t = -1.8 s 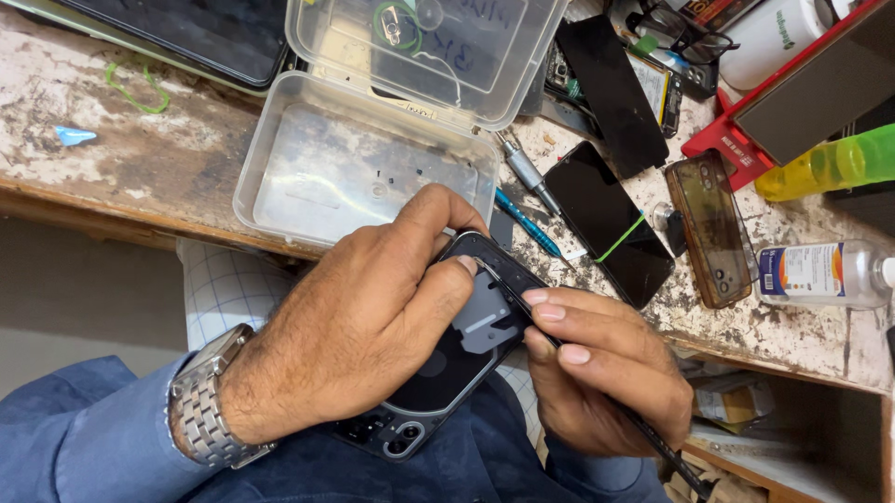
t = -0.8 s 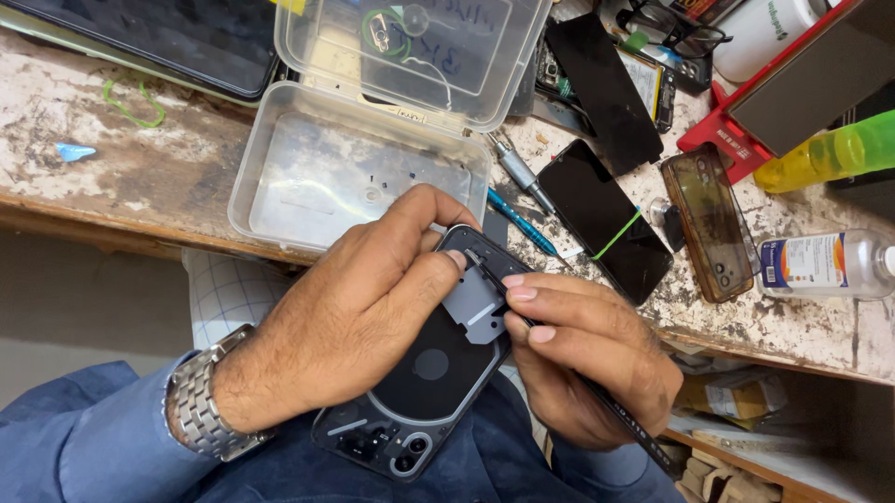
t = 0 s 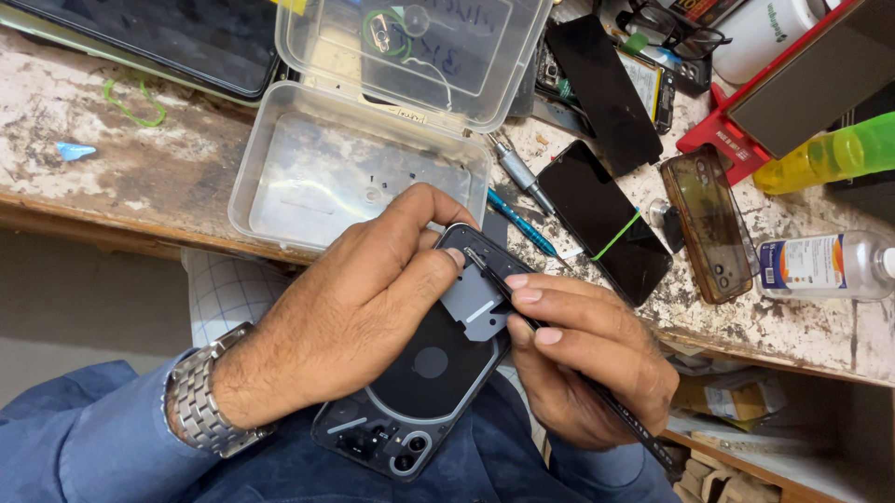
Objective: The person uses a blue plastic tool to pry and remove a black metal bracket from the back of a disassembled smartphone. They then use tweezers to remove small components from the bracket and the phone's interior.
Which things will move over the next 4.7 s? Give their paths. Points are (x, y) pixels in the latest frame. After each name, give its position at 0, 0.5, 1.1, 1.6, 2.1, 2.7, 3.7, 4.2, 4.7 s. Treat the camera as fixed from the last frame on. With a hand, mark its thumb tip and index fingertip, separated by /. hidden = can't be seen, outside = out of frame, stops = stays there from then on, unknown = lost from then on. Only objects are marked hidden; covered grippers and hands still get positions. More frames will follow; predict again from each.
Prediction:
black tweezers: (578, 372) (585, 362) (595, 349) (588, 355) (618, 352) (616, 375) (661, 371) (569, 268) (613, 279)
small silver strip component: (475, 257) (475, 257) (474, 257) (479, 258) (497, 256) (505, 261) (491, 262) (501, 267) (552, 252)
left hand: (451, 254)/(464, 238) (452, 250)/(462, 235) (451, 254)/(461, 238) (451, 255)/(462, 232) (454, 255)/(482, 198) (470, 248)/(472, 239) (475, 264)/(471, 272) (485, 269)/(484, 275) (493, 290)/(508, 185)
right hand: (505, 318)/(554, 325) (513, 310)/(561, 316) (519, 303)/(572, 304) (515, 305)/(567, 311) (547, 303)/(608, 309) (544, 311)/(608, 324) (610, 374)/(633, 353) (504, 279)/(517, 261) (552, 269)/(562, 263)

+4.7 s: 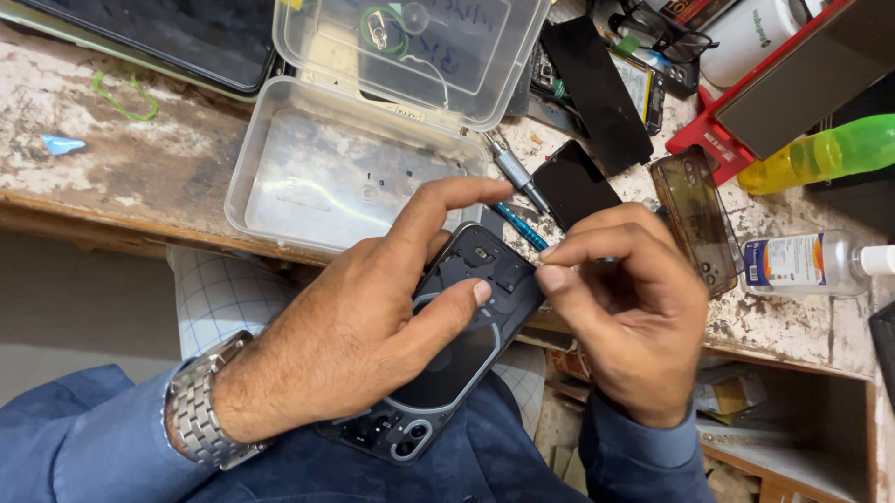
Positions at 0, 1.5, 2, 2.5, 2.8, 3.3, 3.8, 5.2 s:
black smartphone with exposed back: (434, 344) (395, 395) stops
black tweezers: (604, 279) (525, 310) (512, 318) (513, 332) (513, 345) (530, 351) (533, 334) (529, 291)
left hand: (488, 290)/(502, 186) (483, 351)/(493, 238) (484, 349)/(496, 238) (477, 336)/(496, 233) (468, 328)/(485, 233) (466, 332)/(481, 231) (475, 333)/(484, 233) (478, 339)/(492, 241)
right hand: (544, 270)/(555, 263) (517, 324)/(511, 304) (507, 327)/(502, 299) (513, 328)/(492, 292) (515, 332)/(485, 294) (518, 330)/(496, 295) (508, 313)/(489, 282) (518, 306)/(499, 290)

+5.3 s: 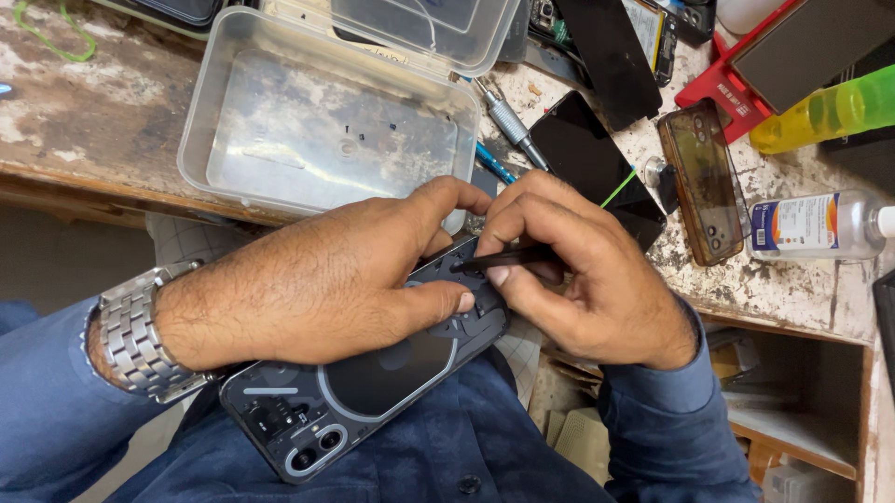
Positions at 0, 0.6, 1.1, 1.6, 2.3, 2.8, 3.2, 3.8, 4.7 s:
black smartphone with exposed back: (376, 361) (379, 359) (378, 359) (377, 357) (373, 358) (378, 357) (382, 346) stops
black tweezers: (520, 256) (506, 274) (512, 290) (521, 295) (550, 260) (551, 254) (572, 259) (542, 298) (510, 337)
small silver strip component: hidden hidden hidden hidden (501, 238) (509, 243) (516, 247) (487, 250) hidden
left hand: (470, 303)/(487, 195) (470, 306)/(486, 199) (466, 303)/(481, 201) (465, 301)/(481, 196) (466, 304)/(482, 193) (471, 306)/(488, 191) (457, 286)/(479, 197) (456, 267)/(466, 234) (456, 272)/(461, 268)
right hand: (501, 276)/(491, 255) (488, 291)/(497, 266) (484, 283)/(486, 253) (488, 279)/(495, 260) (513, 256)/(511, 228) (503, 252)/(511, 244) (528, 251)/(534, 247) (494, 261)/(514, 248) (486, 296)/(496, 264)

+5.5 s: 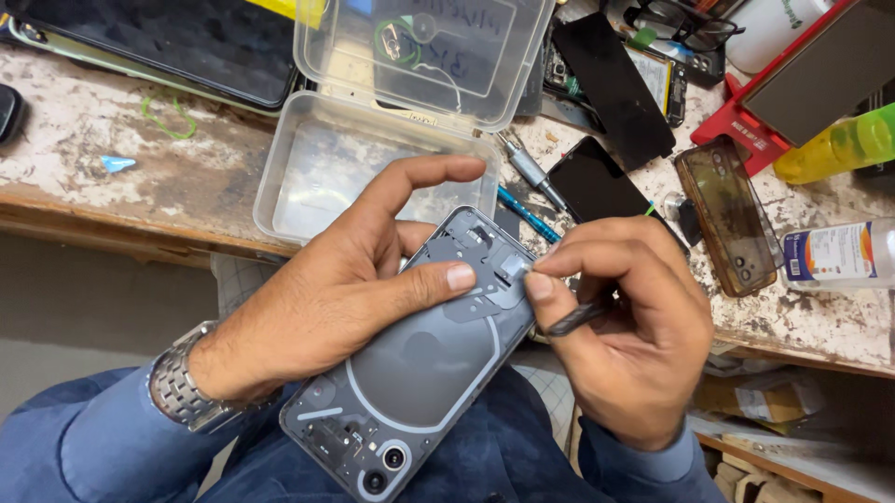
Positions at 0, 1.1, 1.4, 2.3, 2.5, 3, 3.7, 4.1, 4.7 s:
black smartphone with exposed back: (414, 355) (417, 365) (416, 368) (425, 339) (429, 331) (433, 328) (421, 314) (412, 300) (421, 320)
black tweezers: (580, 317) (615, 294) (620, 303) (562, 280) (551, 283) (576, 284) (564, 239) (565, 252) (524, 291)
left hand: (468, 273)/(484, 163) (469, 273)/(489, 184) (467, 280)/(490, 188) (478, 293)/(486, 169) (493, 289)/(495, 153) (478, 288)/(483, 161) (433, 276)/(434, 177) (421, 261)/(418, 159) (441, 269)/(444, 184)
right hand: (532, 278)/(549, 267) (553, 294)/(563, 289) (552, 304)/(564, 293) (517, 270)/(530, 253) (501, 267)/(520, 245) (530, 260)/(548, 245) (547, 245)/(547, 223) (552, 250)/(544, 224) (462, 289)/(496, 226)

